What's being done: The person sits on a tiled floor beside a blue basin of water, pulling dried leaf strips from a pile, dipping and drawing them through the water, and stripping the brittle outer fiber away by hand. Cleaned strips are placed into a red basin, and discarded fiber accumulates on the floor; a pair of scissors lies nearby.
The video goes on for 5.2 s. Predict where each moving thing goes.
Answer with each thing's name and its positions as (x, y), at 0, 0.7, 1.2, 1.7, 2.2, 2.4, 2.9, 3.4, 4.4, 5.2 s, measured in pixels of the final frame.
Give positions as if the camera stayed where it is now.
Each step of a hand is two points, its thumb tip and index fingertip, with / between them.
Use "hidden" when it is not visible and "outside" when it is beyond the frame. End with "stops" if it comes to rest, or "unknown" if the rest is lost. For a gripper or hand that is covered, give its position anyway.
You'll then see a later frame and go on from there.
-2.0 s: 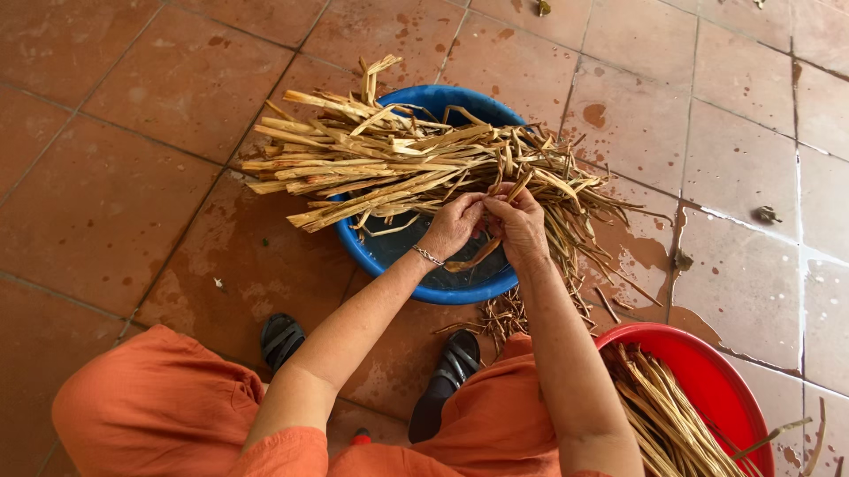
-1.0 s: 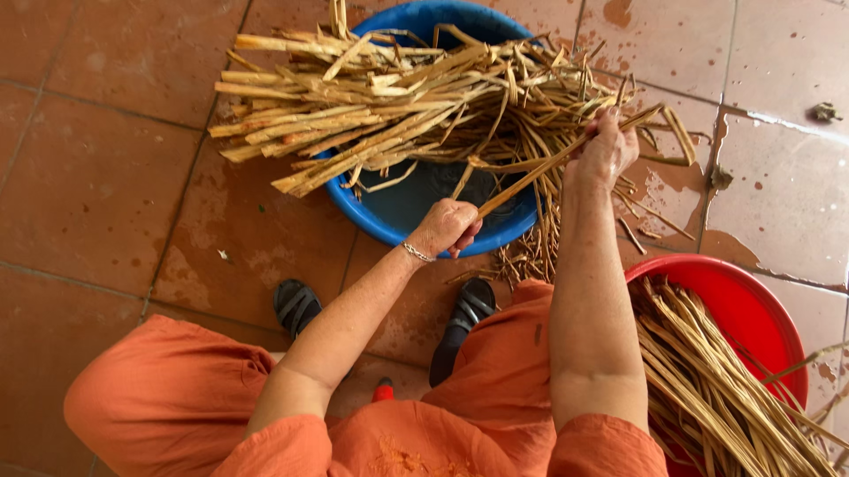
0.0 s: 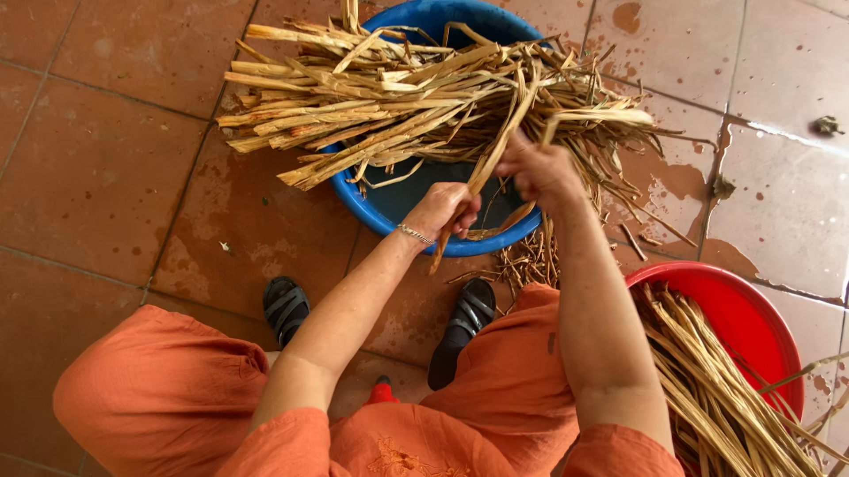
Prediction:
bunch of dried leaf strips: (511, 139) (544, 148) (561, 169) (565, 161) (499, 168) (475, 184) (504, 173) (507, 154) (568, 147) (601, 170)
thin dried leaf strip: hidden hidden hidden hidden hidden hidden (447, 145) (445, 197) hidden hidden
left hand: (469, 192)/(473, 210) (488, 198)/(494, 219) (472, 237)/(479, 252) (461, 214)/(465, 229) (417, 211)/(419, 181) (409, 233)/(413, 219) (434, 173)/(433, 159) (397, 243)/(396, 246) (475, 186)/(469, 202) (432, 224)/(427, 244)
right hand: (515, 133)/(509, 158) (562, 108)/(551, 121) (607, 117)/(601, 119) (613, 120)/(603, 126) (491, 162)/(492, 168) (423, 206)/(428, 210) (473, 177)/(470, 172) (480, 140)/(476, 136) (610, 102)/(602, 106) (681, 131)/(676, 133)

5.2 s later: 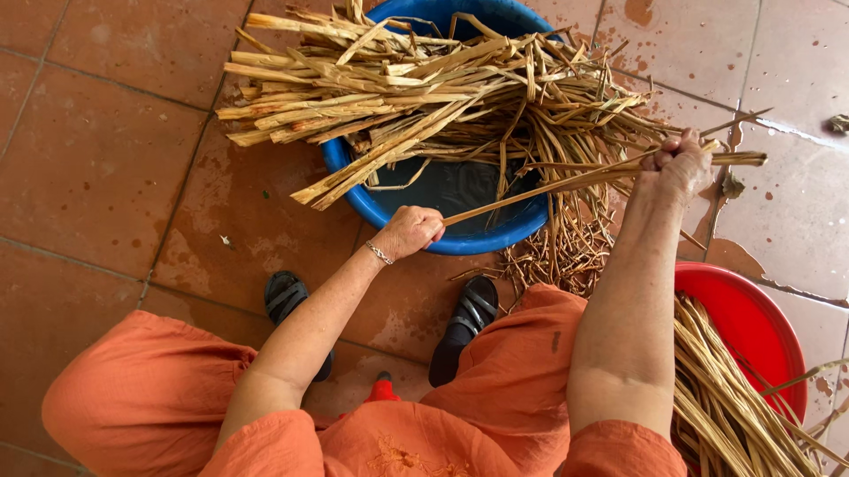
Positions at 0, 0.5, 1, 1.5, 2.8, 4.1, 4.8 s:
bunch of dried leaf strips: (610, 170) (522, 139) (521, 142) (553, 154) (501, 168) (539, 123) (528, 114)
long tan dried leaf strip: (398, 154) (398, 154) (398, 154) (398, 154) (398, 154) (449, 186) hidden
left hand: (436, 222)/(431, 242) (478, 185)/(483, 199) (492, 168)/(493, 190) (486, 217)/(489, 237) (423, 200)/(425, 202) (386, 252)/(387, 239) (491, 137)/(491, 151)
right hand: (693, 129)/(689, 132) (510, 140)/(509, 158) (534, 112)/(528, 121) (602, 107)/(598, 111) (484, 182)/(481, 180) (556, 76)/(542, 74) (516, 100)/(521, 99)

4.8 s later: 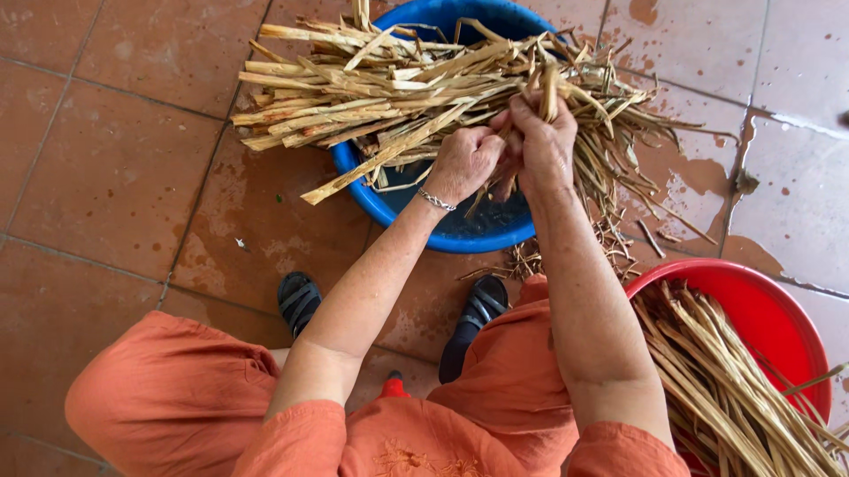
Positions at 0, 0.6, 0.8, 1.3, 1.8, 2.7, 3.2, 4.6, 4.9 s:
bunch of dried leaf strips: (531, 113) (563, 148) (573, 154) (598, 162) (588, 154) (459, 171) (471, 153) (490, 155) (523, 135)
left hand: (495, 136)/(495, 150) (486, 192)/(486, 216) (483, 206)/(482, 229) (471, 238)/(473, 259) (468, 231)/(473, 248) (422, 172)/(421, 158) (440, 168)/(442, 171) (475, 165)/(470, 161) (461, 162)/(467, 141)
right hand: (518, 99)/(523, 98) (611, 93)/(623, 98) (627, 97)/(641, 104) (675, 114)/(680, 117) (697, 106)/(683, 123) (486, 184)/(483, 175) (493, 157)/(489, 155) (481, 165)/(483, 157) (570, 104)/(549, 124)

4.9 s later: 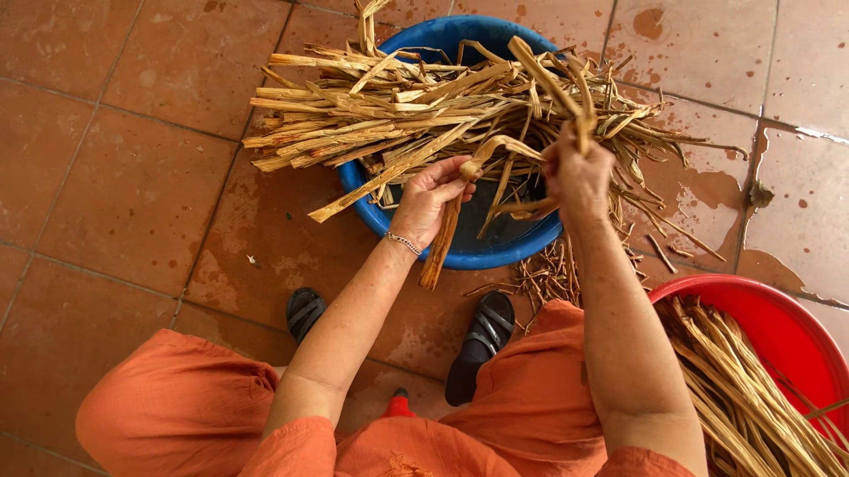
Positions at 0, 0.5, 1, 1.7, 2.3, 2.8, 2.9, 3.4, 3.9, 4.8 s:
bunch of dried leaf strips: (524, 152) (517, 145) (543, 164) (580, 182) (591, 168) (579, 175) (575, 173) (504, 203) (516, 187) (659, 166)
left hand: (463, 180)/(469, 158) (504, 184)/(510, 193) (505, 201)/(514, 222) (486, 260)/(490, 278) (466, 270)/(477, 279) (469, 205)/(467, 221) (465, 194)/(457, 215) (452, 224)/(439, 231) (496, 228)/(496, 235) (428, 172)/(437, 163)
right hand: (570, 121)/(550, 141) (521, 131)/(508, 136) (585, 111)/(575, 119) (643, 120)/(635, 123) (642, 123)/(639, 124) (648, 137)/(636, 139) (617, 143)/(609, 152) (502, 203)/(503, 205) (512, 189)/(509, 187) (682, 141)/(666, 143)

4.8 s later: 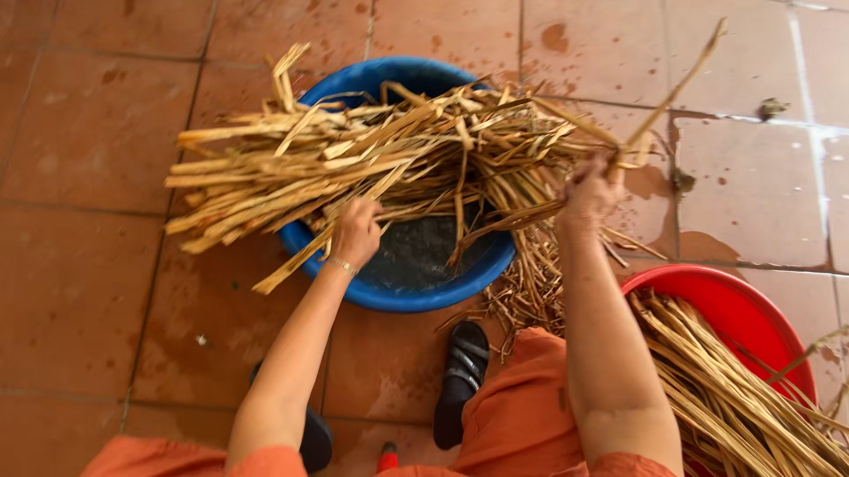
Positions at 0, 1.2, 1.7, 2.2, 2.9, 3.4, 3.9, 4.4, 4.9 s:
bunch of dried leaf strips: (590, 179) (457, 144) (433, 168) (467, 183) (543, 203) (595, 209) (534, 202) (541, 192) (454, 184)
long pale dried leaf strip: (338, 225) (338, 225) (338, 225) (338, 225) (338, 225) (338, 225) (338, 225) (374, 235) (272, 279)
left hand: (374, 217)/(381, 207) (342, 297)/(342, 286) (403, 182)/(411, 182) (418, 235)/(425, 259) (419, 310)/(423, 333) (399, 344)/(398, 364) (381, 247)/(377, 234) (370, 242)/(367, 250) (227, 312)/(222, 301)
right hand: (606, 153)/(592, 156) (429, 135)/(427, 131) (403, 170)/(404, 162) (492, 131)/(485, 137) (607, 136)/(607, 138) (687, 139)/(680, 141) (525, 182)/(527, 187) (543, 149)/(548, 158) (446, 161)/(428, 185)

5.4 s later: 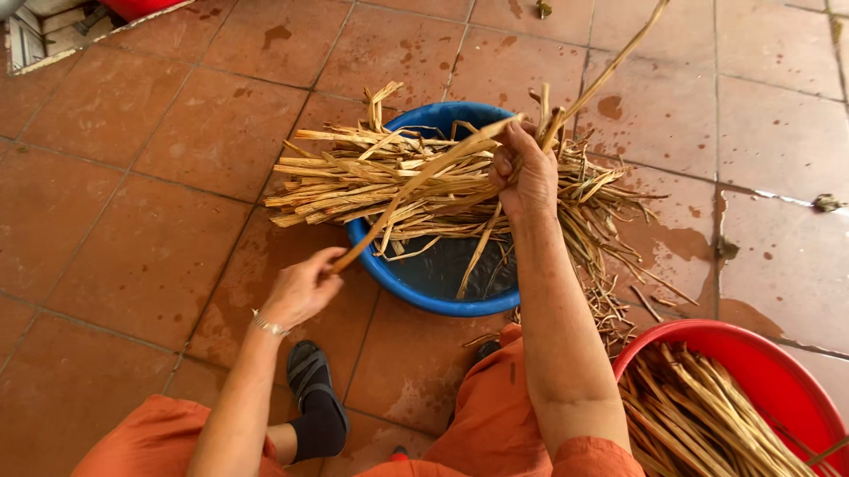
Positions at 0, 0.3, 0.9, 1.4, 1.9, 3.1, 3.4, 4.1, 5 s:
bunch of dried leaf strips: (544, 143) (509, 163) (510, 166) (553, 176) (587, 192) (615, 180) (503, 224) (526, 224) (570, 243)
long pale dried leaf strip: (405, 192) (446, 224) (466, 221) (498, 229) (521, 246) hidden hidden hidden hidden
left hand: (337, 282)/(339, 253) (442, 214)/(454, 208) (460, 212)/(466, 234) (472, 249)/(480, 269) (469, 286)/(477, 305) (448, 307)/(457, 315) (484, 257)/(485, 272) (487, 267)/(494, 283) (463, 321)/(476, 332)
right hand: (518, 127)/(518, 124) (473, 161)/(473, 155) (495, 154)/(483, 161) (549, 158)/(543, 162) (591, 167)/(588, 170) (666, 139)/(652, 123) (515, 209)/(511, 226) (552, 188)/(549, 189) (620, 205)/(631, 201)

